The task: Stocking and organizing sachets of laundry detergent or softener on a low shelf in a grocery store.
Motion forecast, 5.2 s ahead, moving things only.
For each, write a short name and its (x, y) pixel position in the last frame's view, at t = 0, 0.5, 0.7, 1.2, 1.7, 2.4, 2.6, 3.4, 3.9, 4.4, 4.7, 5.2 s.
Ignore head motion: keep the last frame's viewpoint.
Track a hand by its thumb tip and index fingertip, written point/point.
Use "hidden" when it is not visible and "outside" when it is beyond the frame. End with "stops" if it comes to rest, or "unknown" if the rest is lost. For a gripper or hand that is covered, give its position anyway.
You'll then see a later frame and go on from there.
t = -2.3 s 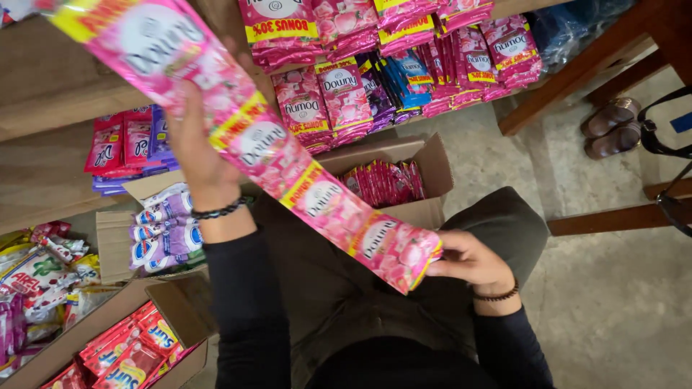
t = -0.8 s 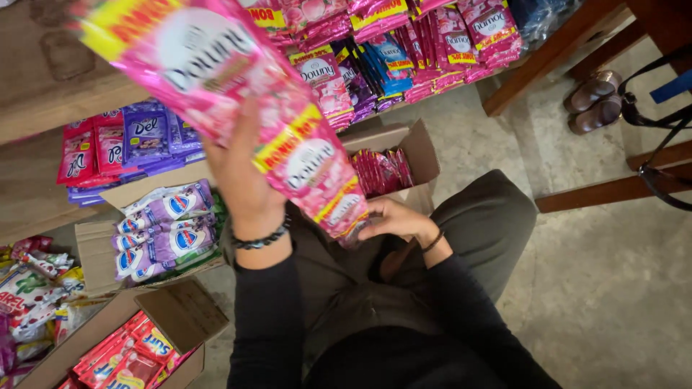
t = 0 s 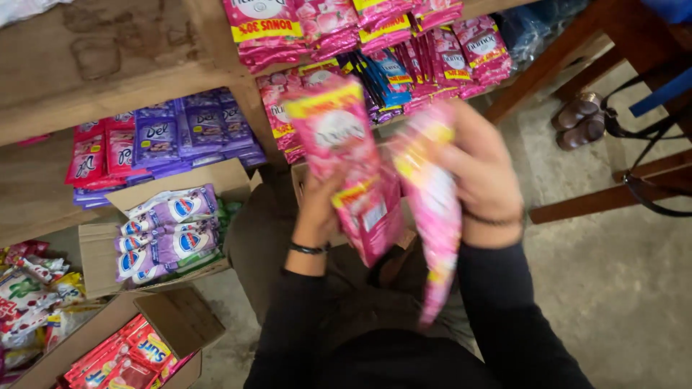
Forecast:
pink Downy sachet strip bundle: (373, 194) (366, 189) (372, 194) (424, 205) (484, 154) outside outside outside outside (438, 15) stops
left hand: (341, 163)/(335, 138) (351, 176)/(354, 158) (356, 184)/(366, 171) (419, 195)/(411, 175) (484, 165)/(469, 101) (515, 44)/(485, 5) (506, 41)/(473, 3) (423, 26)/(445, 46) (422, 30)/(442, 45) (413, 95)/(438, 102) (359, 182)/(354, 178) (349, 213)/(336, 212)
right hand: (429, 154)/(425, 131) (377, 112)/(371, 119) (378, 124)/(381, 118) (426, 200)/(413, 186) (464, 160)/(450, 144) outside outside outside outside outside (395, 163)/(397, 156) (358, 212)/(352, 204)

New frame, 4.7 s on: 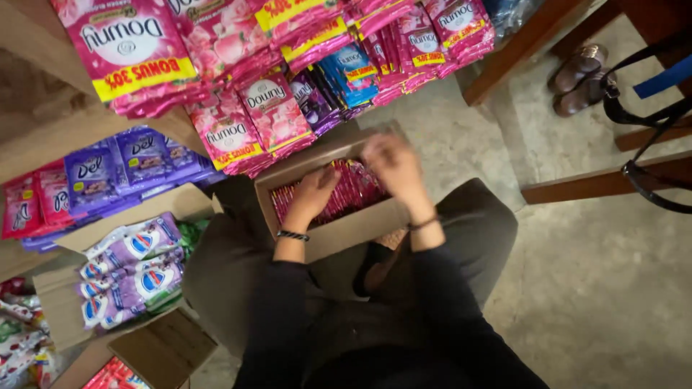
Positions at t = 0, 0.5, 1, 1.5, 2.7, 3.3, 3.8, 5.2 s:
pink Downy sachet strip bundle: hidden hidden (332, 156) (302, 129) (328, 143) (265, 184) (247, 177) (105, 191)
left hand: (338, 174)/(333, 168) (340, 197)/(328, 195) (307, 175)/(311, 155) (226, 152)/(224, 113) (301, 163)/(307, 151) (250, 183)/(239, 158) (216, 186)/(214, 154) outside
right hand: (372, 154)/(374, 145) (346, 198)/(339, 190) (363, 157)/(356, 140) (304, 185)/(299, 146) (342, 123)/(327, 96) (293, 169)/(286, 155) (278, 159)/(272, 124) (346, 188)/(335, 169)

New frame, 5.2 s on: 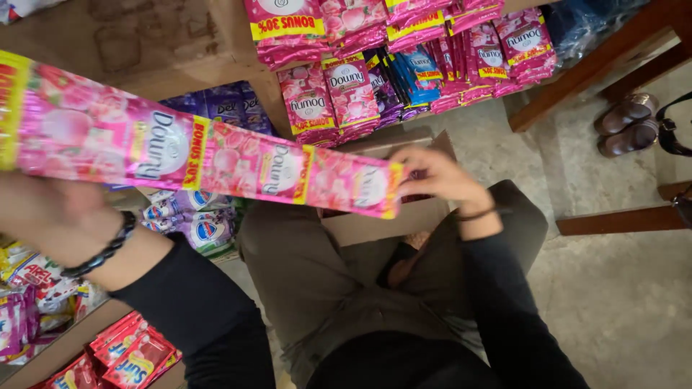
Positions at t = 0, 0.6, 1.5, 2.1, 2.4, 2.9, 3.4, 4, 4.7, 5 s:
pink Downy sachet strip bundle: (200, 153) (326, 128) (291, 129) (286, 143) (252, 108) (196, 162) (311, 172) (359, 165) (382, 198) (402, 193)
left hand: outside (312, 135)/(313, 109) (264, 95)/(272, 42) (279, 138)/(238, 107) (213, 94)/(155, 61) outside (254, 135)/(220, 112) (342, 165)/(335, 140) (366, 184)/(380, 173) (390, 177)/(405, 168)
right hand: (396, 193)/(388, 174) (387, 119)/(407, 69) (338, 145)/(320, 96) (315, 157)/(313, 102) (343, 194)/(319, 154) (376, 210)/(367, 197) (455, 151)/(442, 118) (363, 100)/(380, 77) (373, 142)/(374, 123) (426, 162)/(436, 121)

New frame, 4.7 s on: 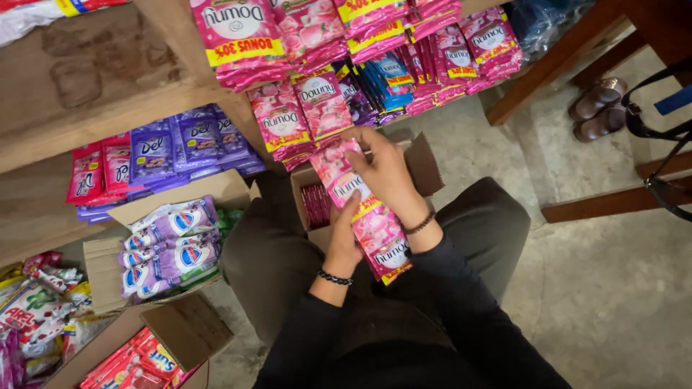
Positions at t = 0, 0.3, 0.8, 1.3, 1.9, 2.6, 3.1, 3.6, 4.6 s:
pink Downy sachet strip bundle: (363, 207) (384, 199) (467, 147) (549, 72) outside outside (443, 4) hidden hidden
left hand: (347, 194)/(361, 181) (370, 185)/(384, 174) (468, 130)/(462, 101) (567, 84)/(556, 17) (460, 46)/(445, 28) (428, 24)/(447, 26) (359, 140)/(368, 135) (367, 226)/(357, 226) (362, 193)/(362, 189)
right hand: (348, 153)/(347, 134) (401, 169)/(407, 127) (493, 156)/(485, 135) (545, 77)/(546, 49) outside outside (463, 41)/(460, 45) (378, 206)/(370, 203) (377, 167)/(374, 155)

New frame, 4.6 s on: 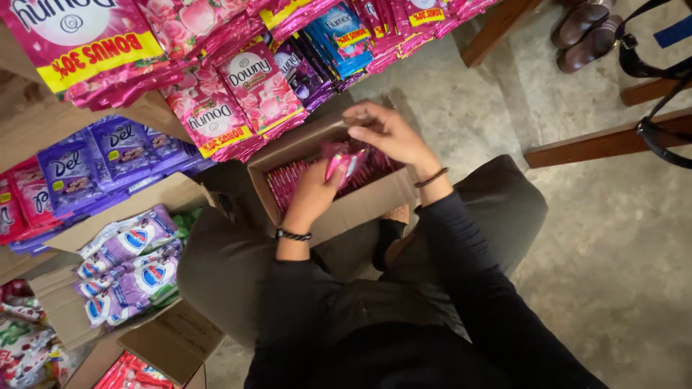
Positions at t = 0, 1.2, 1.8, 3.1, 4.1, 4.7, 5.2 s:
pink Downy sachet strip bundle: (344, 164) (410, 176) (427, 201) (403, 150) (383, 153) (385, 151) (341, 148)
left hand: (338, 163)/(338, 158) (331, 116)/(325, 102) (453, 247)/(468, 235) (349, 117)/(375, 83) (289, 93)/(339, 60) (354, 171)/(367, 112) (334, 149)/(332, 117)
right hand: (350, 133)/(345, 119) (503, 223)/(484, 221) (436, 136)/(393, 172) (456, 147)/(410, 111) (401, 158)/(407, 145) (398, 147)/(395, 128) (362, 153)/(358, 128)

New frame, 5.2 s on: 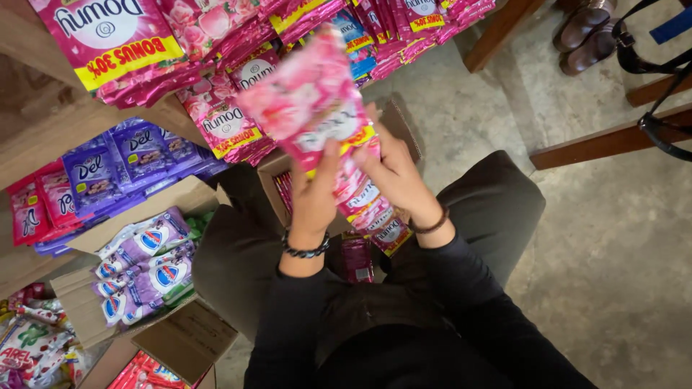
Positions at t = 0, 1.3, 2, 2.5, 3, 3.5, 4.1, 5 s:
pink Downy sachet strip bundle: (337, 146) (326, 174) (317, 173) (300, 173) (153, 197) (197, 201) (328, 185) (372, 155)
left hand: (330, 145)/(329, 115) (321, 191)/(327, 159) (329, 181)/(318, 153) (297, 179)/(284, 148) (54, 220)/(35, 175) (60, 195)/(55, 163) (300, 169)/(322, 150) (365, 148)/(352, 112)
right hand: (358, 150)/(355, 127) (359, 169)/(345, 150) (317, 129)/(326, 92) (311, 138)/(296, 84) (359, 254)/(345, 245) (460, 220)/(469, 190) (304, 116)/(309, 79) (394, 173)/(394, 128)

